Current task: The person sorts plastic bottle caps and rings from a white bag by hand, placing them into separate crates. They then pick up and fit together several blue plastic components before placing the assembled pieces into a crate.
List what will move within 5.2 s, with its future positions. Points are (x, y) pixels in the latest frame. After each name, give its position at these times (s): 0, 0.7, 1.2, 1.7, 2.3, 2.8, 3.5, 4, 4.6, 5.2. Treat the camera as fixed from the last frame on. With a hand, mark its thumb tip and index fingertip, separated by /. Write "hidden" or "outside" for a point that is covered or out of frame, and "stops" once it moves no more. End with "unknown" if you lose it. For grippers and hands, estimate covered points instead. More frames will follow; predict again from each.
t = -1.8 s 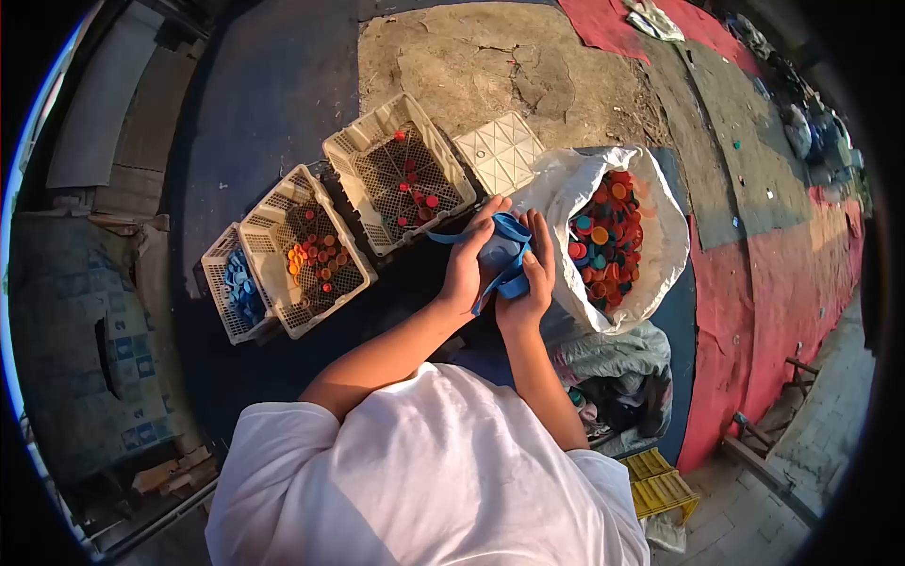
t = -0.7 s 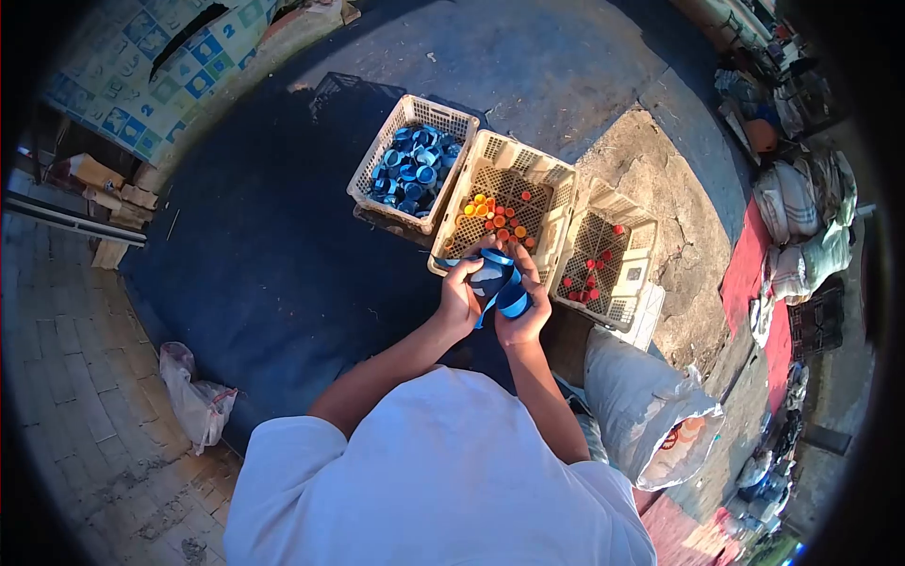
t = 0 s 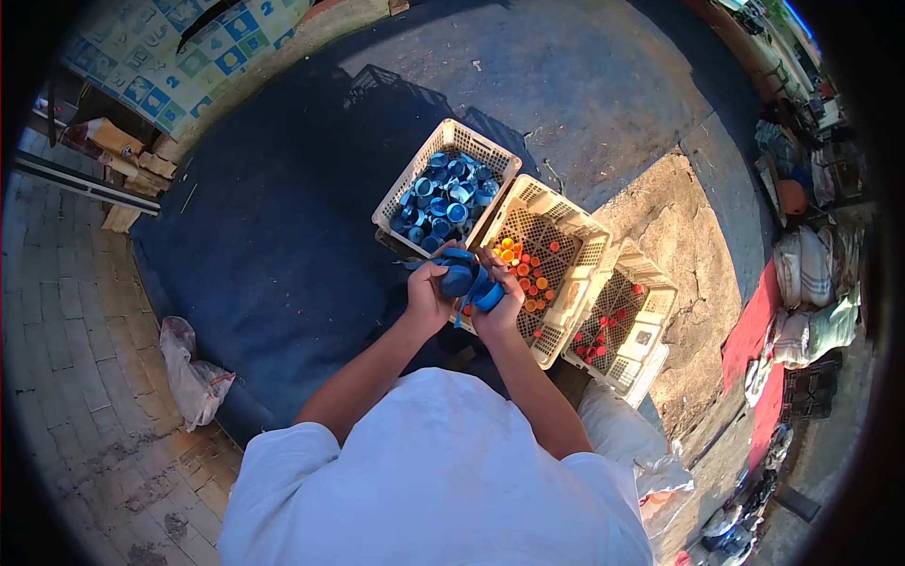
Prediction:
bunch of blue plastic lids with straps: (468, 280) (431, 194) (433, 196) (445, 188) hidden hidden hidden hidden hidden hidden
left hand: (441, 267)/(456, 243) (422, 177)/(436, 173) (422, 177)/(433, 177) (422, 181)/(429, 193) (406, 192)/(416, 201) (411, 176)/(418, 179) (503, 268)/(508, 273) (584, 437)/(579, 442) (626, 464)/(618, 467) (657, 504)/(663, 505)
right hand: (498, 271)/(487, 250) (452, 189)/(450, 181) (467, 191)/(449, 184) (477, 183)/(459, 184) (463, 207)/(451, 208) (504, 261)/(497, 255) (549, 446)/(548, 436) (532, 544)/(535, 537) (571, 543)/(572, 536) (638, 523)/(640, 523)

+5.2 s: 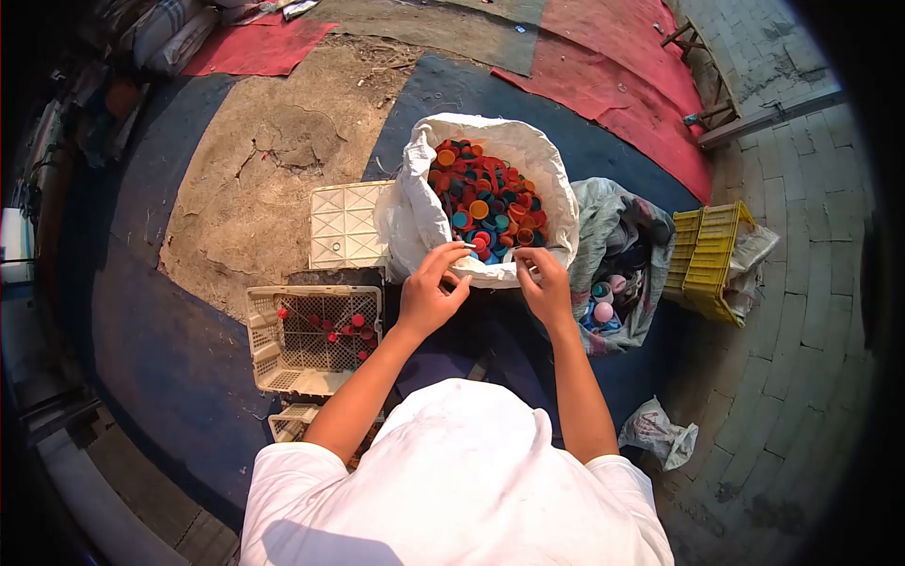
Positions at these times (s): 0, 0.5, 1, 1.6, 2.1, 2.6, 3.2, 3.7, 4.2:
bunch of red plastic rings: hidden hidden (492, 172) (515, 193) (508, 217) (511, 222) (503, 230) (507, 234) (520, 222)
left hand: (468, 282)/(468, 255) (453, 277)/(453, 272) (460, 285)/(459, 274) (466, 262)/(465, 250) (499, 239)/(476, 202) (489, 220)/(484, 198) (499, 222)/(489, 211) (502, 220)/(486, 211) (503, 201)/(492, 198)
right hand: (520, 264)/(519, 253) (482, 168)/(498, 147) (495, 177)/(503, 156) (537, 193)/(540, 181) (533, 208)/(533, 196) (556, 201)/(541, 189) (539, 211)/(528, 206) (535, 213)/(527, 217) (568, 204)/(556, 210)

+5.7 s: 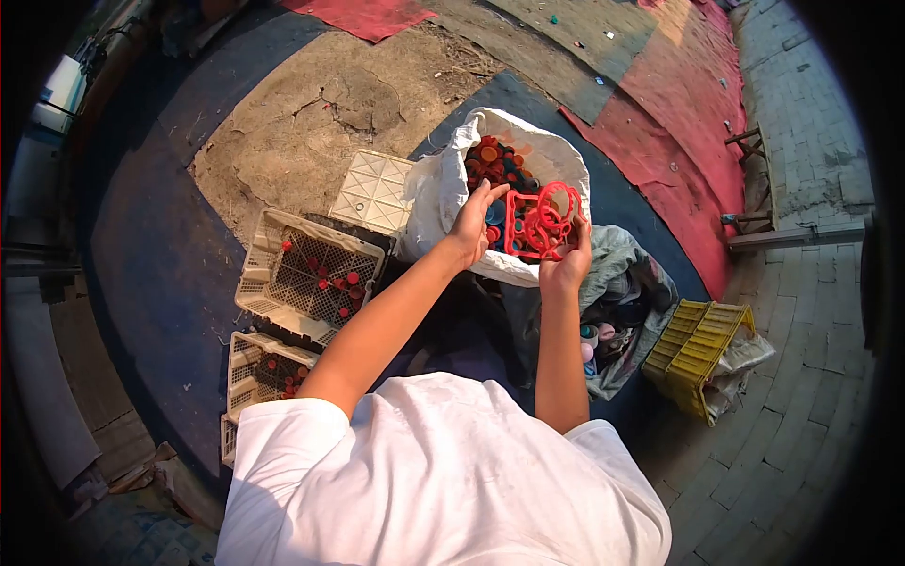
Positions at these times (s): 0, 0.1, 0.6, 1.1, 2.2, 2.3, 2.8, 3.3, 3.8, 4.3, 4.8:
bunch of red plastic rings: (543, 221) (537, 220) (413, 266) (347, 304) (328, 272) stops
light blue plastic cap: hidden hidden hidden hidden hidden hidden (495, 210) (495, 210) (504, 209) (528, 205) (540, 224)
left hand: (485, 183)/(509, 192) (477, 177)/(510, 186) (356, 290)/(378, 265) (290, 334)/(295, 312) (324, 270)/(341, 264) (342, 253)/(360, 249) (452, 218)/(465, 224) (512, 256)/(514, 244) (516, 246)/(517, 235) (538, 203)/(519, 188) (513, 195)/(520, 204)
right hand: (588, 223)/(576, 212) (584, 222)/(571, 212) (417, 260)/(410, 251) (318, 307)/(314, 306) (363, 282)/(365, 276) (379, 275)/(380, 268) (501, 264)/(494, 256) (513, 202)/(512, 189) (508, 211)/(511, 200) (533, 215)/(537, 202) (529, 219)/(536, 214)

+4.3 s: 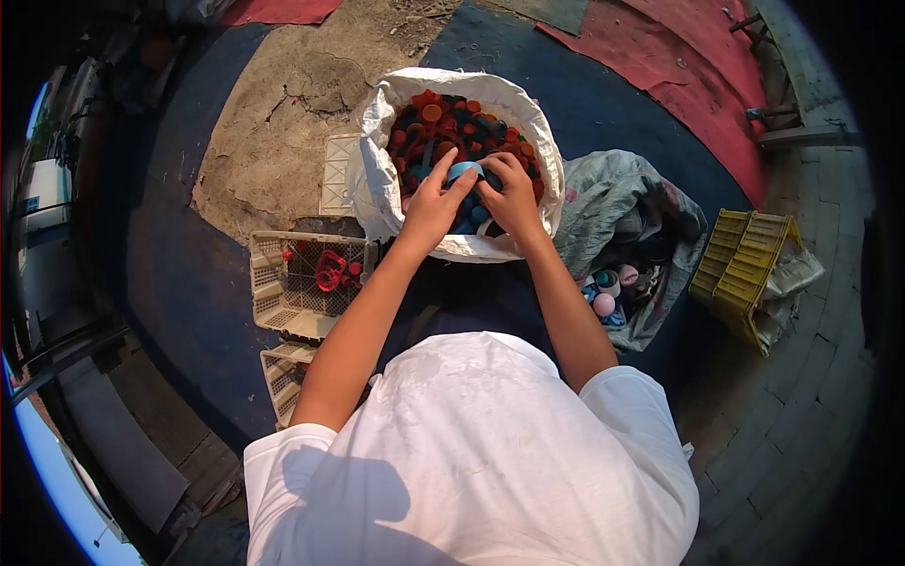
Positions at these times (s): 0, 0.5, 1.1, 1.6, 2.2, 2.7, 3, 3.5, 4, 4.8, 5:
dark blue plastic cap: hidden (457, 191) (449, 188) (443, 197) (431, 191) (412, 187) (414, 190) (415, 189) (417, 188) stops
light blue plastic cap: (465, 174) (489, 191) (517, 188) (448, 209) (432, 205) (411, 203) (413, 206) (413, 205) (414, 203) (423, 197) (423, 199)
blue plastic lid with loop: hidden hidden hidden hidden hidden hidden hidden (463, 194) (483, 171) (495, 163) (505, 159)
left hand: (470, 171)/(454, 153) (447, 165)/(463, 171) (430, 169)/(456, 168) (431, 177)/(455, 165) (406, 186)/(419, 168) (386, 182)/(407, 168) (390, 182)/(410, 170) (390, 180)/(414, 169) (392, 179)/(416, 169) (402, 177)/(410, 166) (402, 178)/(410, 166)
right hand: (477, 183)/(479, 164) (473, 189)/(483, 178) (517, 158)/(513, 161) (425, 223)/(428, 177) (489, 178)/(497, 168) (476, 202)/(460, 187) (467, 208)/(465, 181) (456, 190)/(467, 186) (494, 157)/(487, 177) (493, 159)/(483, 168) (513, 147)/(495, 157)

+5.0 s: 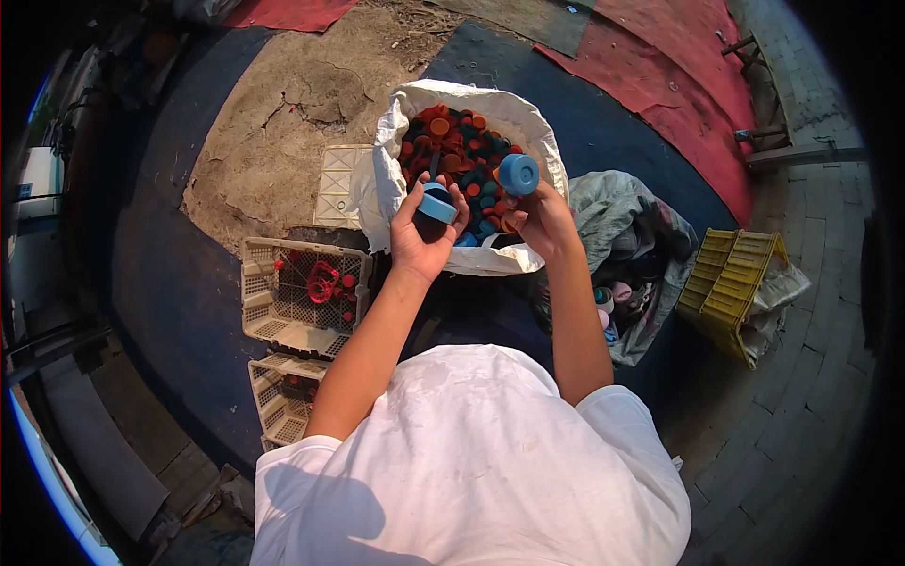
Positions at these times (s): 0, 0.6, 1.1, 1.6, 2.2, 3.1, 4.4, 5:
dark blue plastic cap: (437, 195) (435, 195) (440, 195) (442, 203) (435, 213) (410, 226) (417, 190) (397, 192)
light blue plastic cap: (438, 209) (436, 209) (438, 207) (442, 216) (437, 229) (413, 240) (421, 197) (404, 197)
blue plastic lid with loop: (519, 174) (514, 187) (462, 216) (431, 240) (418, 250) (400, 262) (416, 220) (401, 221)
blue plastic lid with spout: hidden hidden hidden hidden hidden (447, 233) (459, 215) (439, 213)
left hand: (419, 187)/(425, 177) (416, 187)/(424, 177) (419, 188)/(432, 177) (409, 199)/(432, 184) (403, 209)/(422, 191) (381, 236)/(388, 208) (385, 193)/(410, 168) (367, 195)/(391, 169)
right hand: (528, 163)/(509, 172) (537, 166)/(515, 179) (468, 232)/(479, 217) (437, 270)/(433, 256) (468, 258)/(469, 237) (449, 250)/(450, 224) (453, 248)/(468, 192) (478, 207)/(448, 166)

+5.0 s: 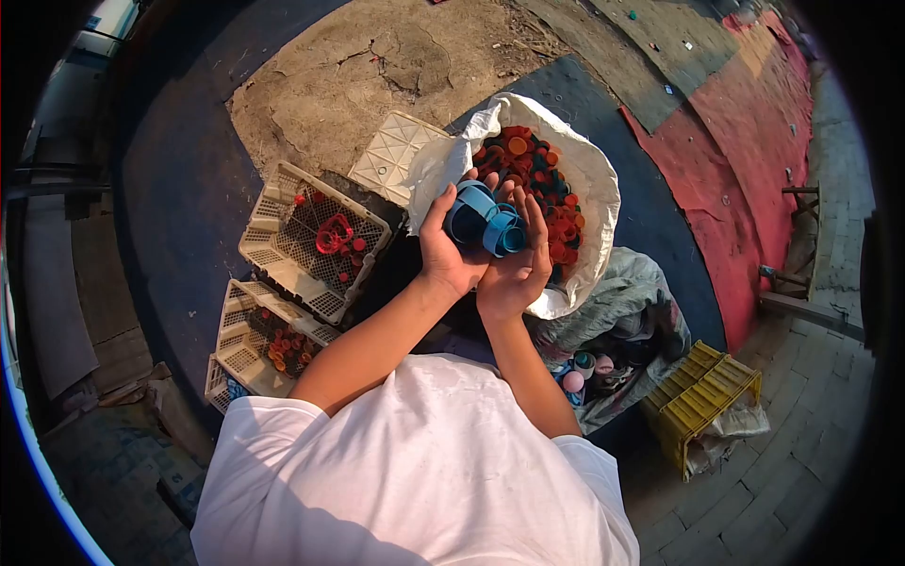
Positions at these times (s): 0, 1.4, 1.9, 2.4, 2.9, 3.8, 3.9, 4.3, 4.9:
light blue plastic cap: (478, 202) (256, 471) (257, 481) (242, 472) hidden hidden hidden hidden hidden
blue plastic lid with loop: (465, 224) (267, 476) (265, 485) (248, 476) (238, 468) hidden hidden hidden hidden
blue plastic lid with spout: (505, 233) (260, 460) (256, 471) (243, 465) (236, 461) hidden hidden hidden hidden
left hand: (446, 184)/(477, 171) (254, 479)/(248, 465) (256, 489)/(254, 477) (239, 477)/(240, 471) (229, 465)/(231, 461) (238, 456)/(252, 449) (240, 455)/(254, 449) (243, 457)/(247, 451) (268, 436)/(272, 434)
right hand: (546, 247)/(530, 195) (249, 451)/(243, 447) (245, 465)/(245, 463) (234, 459)/(234, 458) (230, 455)/(229, 453) (246, 450)/(250, 443) (246, 450)/(248, 445) (246, 452)/(245, 450) (310, 456)/(306, 452)

